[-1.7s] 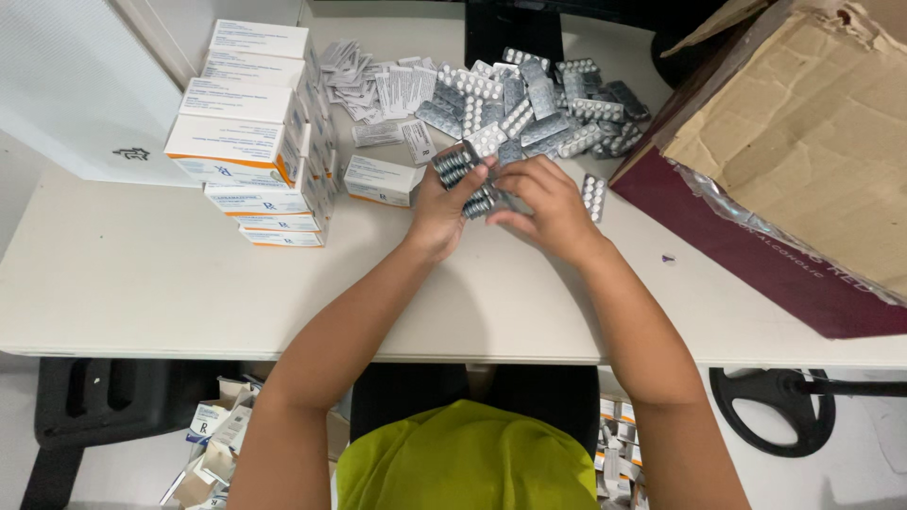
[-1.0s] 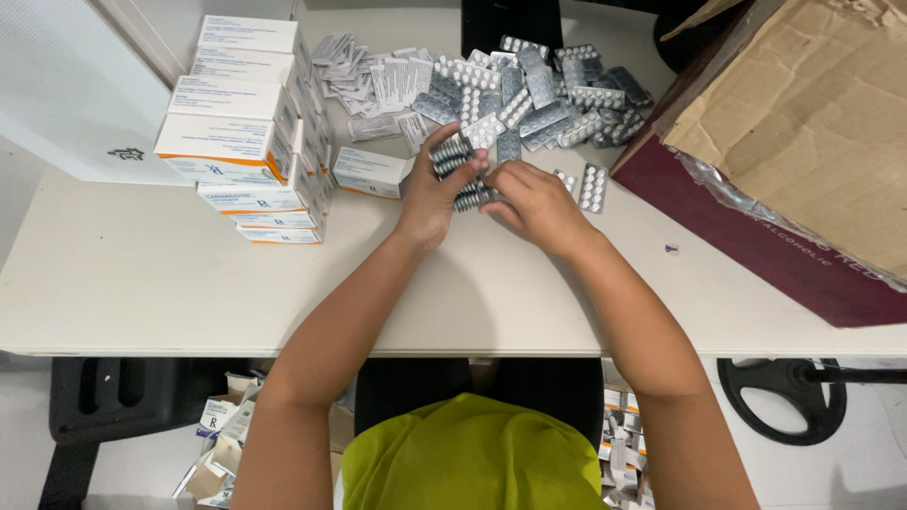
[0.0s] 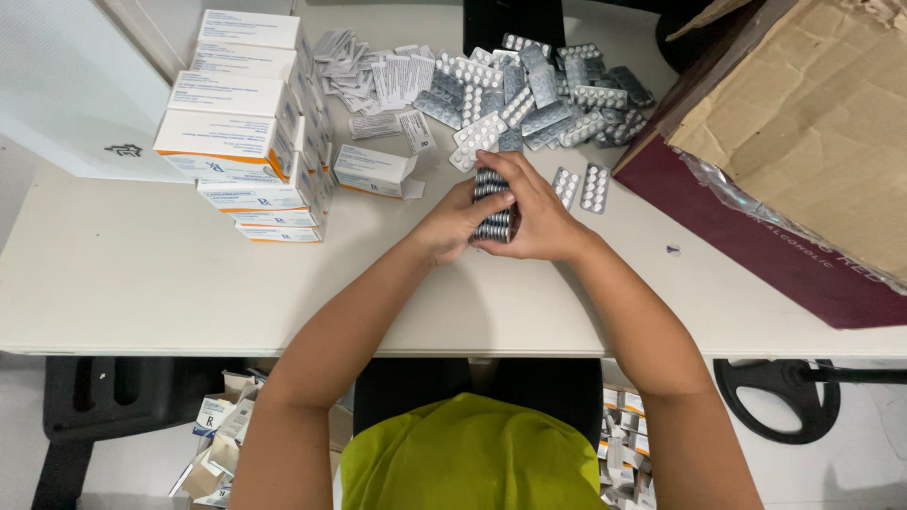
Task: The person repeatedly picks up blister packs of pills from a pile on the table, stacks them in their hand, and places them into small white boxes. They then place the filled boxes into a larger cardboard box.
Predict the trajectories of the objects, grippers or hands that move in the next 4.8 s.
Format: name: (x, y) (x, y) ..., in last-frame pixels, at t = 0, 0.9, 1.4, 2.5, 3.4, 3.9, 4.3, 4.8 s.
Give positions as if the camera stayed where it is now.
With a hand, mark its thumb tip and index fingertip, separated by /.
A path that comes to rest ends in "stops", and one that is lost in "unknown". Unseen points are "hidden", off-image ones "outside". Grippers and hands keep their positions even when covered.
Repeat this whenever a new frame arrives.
stack of silver blister packs: (493, 204) (471, 180) stops
left hand: (508, 194)/(516, 189) (488, 171)/(480, 156) (488, 171)/(476, 153) stops
right hand: (478, 247)/(478, 154) (495, 193)/(496, 177) (501, 186)/(500, 173) (487, 200)/(501, 174) (480, 209)/(495, 172) (473, 215)/(493, 168) (473, 205)/(487, 157) (499, 186)/(490, 169)

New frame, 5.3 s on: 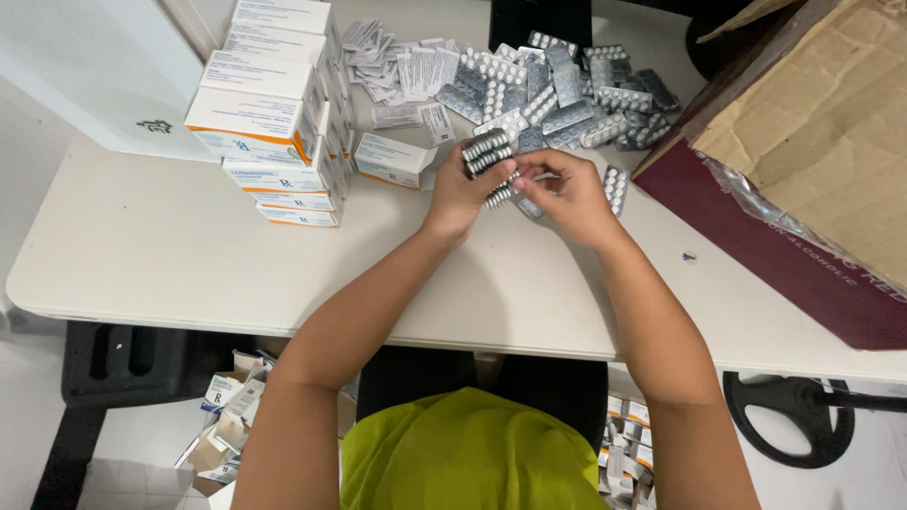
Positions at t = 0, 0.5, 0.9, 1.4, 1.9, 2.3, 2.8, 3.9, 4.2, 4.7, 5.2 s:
stack of silver blister packs: (493, 166) (495, 166) (497, 167) (496, 165) (496, 165) (496, 164) (497, 163) (496, 164) (491, 167) (549, 132) (506, 159)
left hand: (508, 163)/(497, 145) (509, 164)/(496, 143) (510, 164)/(498, 146) (510, 165)/(498, 147) (509, 164)/(496, 148) (508, 165)/(496, 148) (509, 164)/(496, 146) (507, 165)/(493, 145) (504, 163)/(489, 152) (502, 170)/(475, 110) (439, 156)/(429, 144)
right hand: (517, 184)/(514, 164) (522, 179)/(517, 162) (524, 177)/(520, 163) (513, 192)/(517, 164) (511, 193)/(517, 163) (512, 192)/(520, 160) (504, 200)/(516, 161) (494, 208)/(514, 159) (485, 216)/(506, 158) (550, 150)/(551, 131) (522, 172)/(507, 167)

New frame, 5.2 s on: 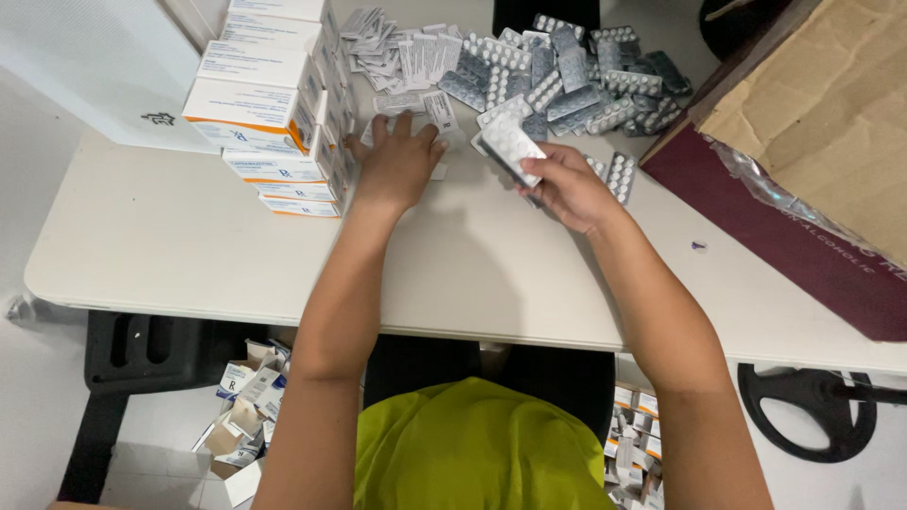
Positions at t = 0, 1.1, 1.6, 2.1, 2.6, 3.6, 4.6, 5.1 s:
stack of silver blister packs: (510, 149) (497, 166) (520, 157) (523, 144) (508, 149) hidden hidden hidden
white and orange medicine box: (395, 144) (449, 133) (470, 145) (501, 170) (505, 162) stops
left hand: (442, 147)/(432, 134) (475, 133)/(487, 131) (493, 142)/(503, 127) (487, 133)/(517, 133) (472, 130)/(518, 126) (492, 134)/(523, 137) (500, 139)/(525, 141) (494, 133)/(524, 139)
right hand: (527, 162)/(512, 158) (507, 178)/(497, 161) (526, 158)/(538, 143) (523, 156)/(545, 109) (540, 144)/(539, 137) (517, 166)/(516, 151) (514, 165)/(523, 157) (521, 190)/(517, 162)

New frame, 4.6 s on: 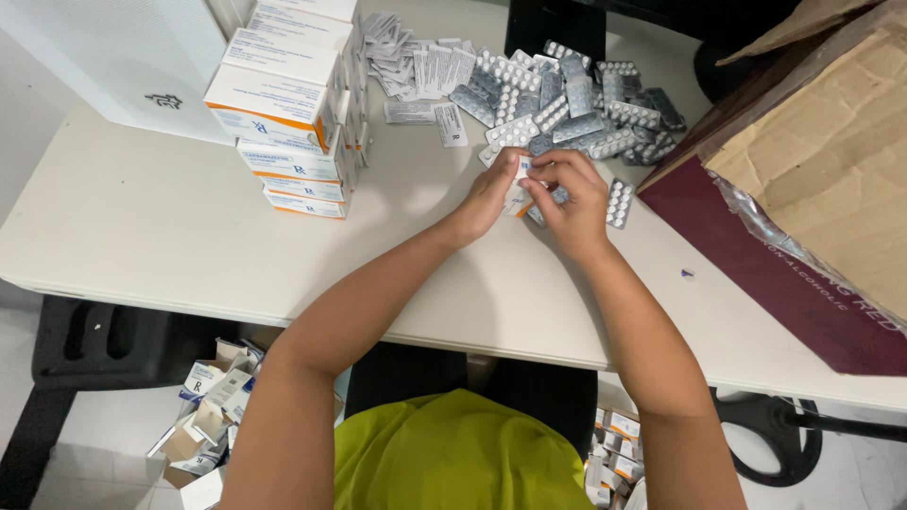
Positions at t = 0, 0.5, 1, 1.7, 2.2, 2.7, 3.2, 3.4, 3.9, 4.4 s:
white and orange medicine box: (522, 187) (520, 182) (523, 170) (270, 272) (263, 248) (306, 234) stops
left hand: (509, 157)/(531, 161) (504, 151)/(530, 159) (504, 196)/(520, 149) (285, 280)/(269, 259) (278, 252)/(244, 236) (607, 213)/(601, 189) (594, 254)/(587, 231) (599, 303)/(600, 274) (566, 251)/(566, 224) (532, 270)/(527, 242)
right hand: (523, 183)/(533, 176) (529, 207)/(527, 180) (544, 186)/(571, 138) (330, 265)/(328, 250) (422, 236)/(415, 227) (596, 185)/(591, 162) (567, 201)/(561, 174) (609, 182)/(605, 176) (591, 180)/(588, 175) (537, 189)/(540, 159)

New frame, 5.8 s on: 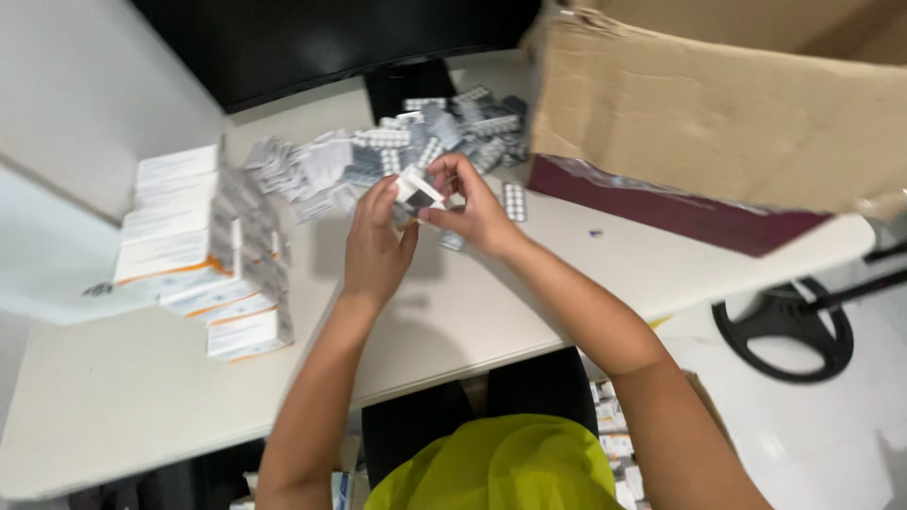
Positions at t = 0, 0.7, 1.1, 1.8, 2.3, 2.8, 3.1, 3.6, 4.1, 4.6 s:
white and orange medicine box: (412, 197) (471, 191) (472, 190) (411, 146) (403, 149) (472, 187) (486, 210) stops
bunch of folded paper leaflets: (407, 162) (407, 162) (407, 162) (445, 158) (451, 152) (526, 127) (478, 155) (481, 157) stops
left hand: (415, 222)/(396, 186) (468, 217)/(455, 161) (484, 228)/(462, 166) (426, 158)/(390, 122) (423, 160)/(382, 124) (482, 207)/(467, 157) (485, 238)/(500, 184) (486, 239)/(500, 184) (487, 239)/(499, 186) (487, 238)/(496, 191)
right hand: (422, 209)/(429, 172) (496, 174)/(487, 173) (481, 211)/(485, 176) (445, 183)/(449, 169) (463, 161)/(470, 161) (534, 143)/(549, 143) (501, 172)/(510, 172) (502, 175)/(508, 172) (505, 178)/(507, 174) (506, 181)/(505, 175)

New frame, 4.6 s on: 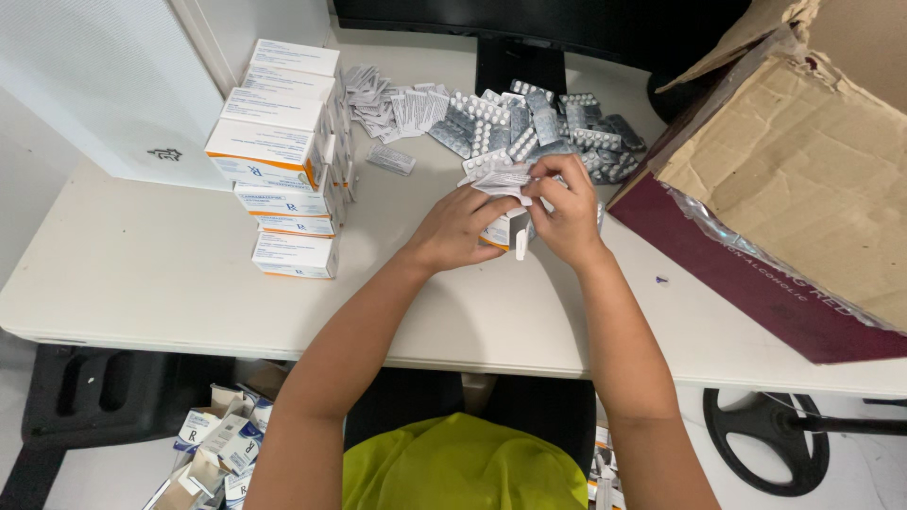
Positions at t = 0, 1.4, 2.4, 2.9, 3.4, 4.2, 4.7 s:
white and orange medicine box: (500, 228) (474, 189) (458, 177) (462, 189) (464, 177) (418, 170) (413, 170)
bunch of folded paper leaflets: (499, 174) (511, 172) (497, 193) (495, 197) hidden hidden hidden
blister pack of white pills: (595, 216) (595, 216) (595, 216) (595, 216) (595, 216) (565, 201) (552, 194)
left hand: (500, 251)/(516, 206) (484, 208)/(477, 162) (478, 202)/(466, 157) (482, 208)/(475, 167) (477, 203)/(464, 151) (492, 206)/(475, 150) (524, 238)/(523, 206)
right hand: (527, 197)/(529, 191) (524, 188)/(514, 185) (507, 200)/(512, 188) (509, 198)/(514, 184) (529, 185)/(538, 172) (545, 222)/(534, 200) (548, 212)/(564, 195)

